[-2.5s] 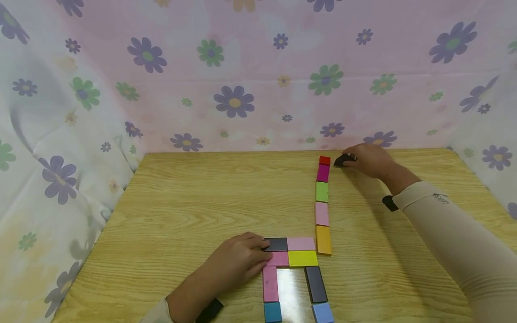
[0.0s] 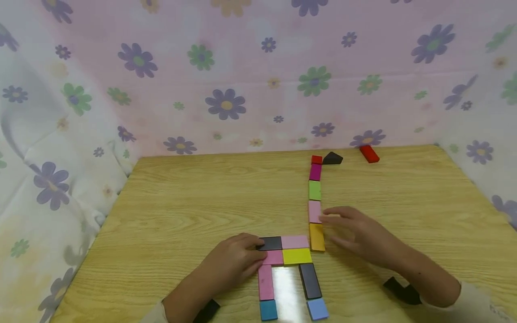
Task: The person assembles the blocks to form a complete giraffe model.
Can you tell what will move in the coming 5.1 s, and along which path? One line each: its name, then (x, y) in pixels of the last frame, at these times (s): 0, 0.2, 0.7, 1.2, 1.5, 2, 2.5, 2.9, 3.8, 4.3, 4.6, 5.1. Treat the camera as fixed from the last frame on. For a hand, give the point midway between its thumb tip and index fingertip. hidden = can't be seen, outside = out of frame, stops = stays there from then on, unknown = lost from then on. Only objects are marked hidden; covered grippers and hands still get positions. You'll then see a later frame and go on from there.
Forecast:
long red rectangular block: (369, 153) (369, 153) (369, 153) (369, 153) (369, 153) (369, 153) (369, 153) (371, 150) (368, 152) (371, 165) (369, 166) hidden
left hand: (270, 261) (270, 261) (271, 261) (285, 243) (317, 209) (356, 169) (377, 160) (385, 159) (377, 168) (382, 180) (375, 185) (372, 184)
right hand: (331, 229) (321, 258) (318, 282) (320, 287) (325, 290) (328, 299) (327, 299) stops

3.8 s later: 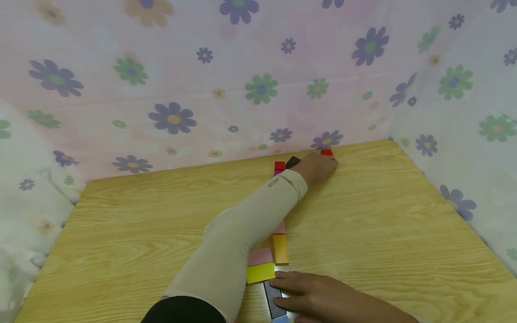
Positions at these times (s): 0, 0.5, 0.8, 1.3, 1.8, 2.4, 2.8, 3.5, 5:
long red rectangular block: (327, 153) (331, 166) (328, 168) hidden hidden (321, 179) (289, 182) (215, 237) (202, 270)
left hand: (336, 169) (341, 181) (335, 186) (331, 186) (327, 189) (321, 183) (293, 188) (218, 246) (204, 279)

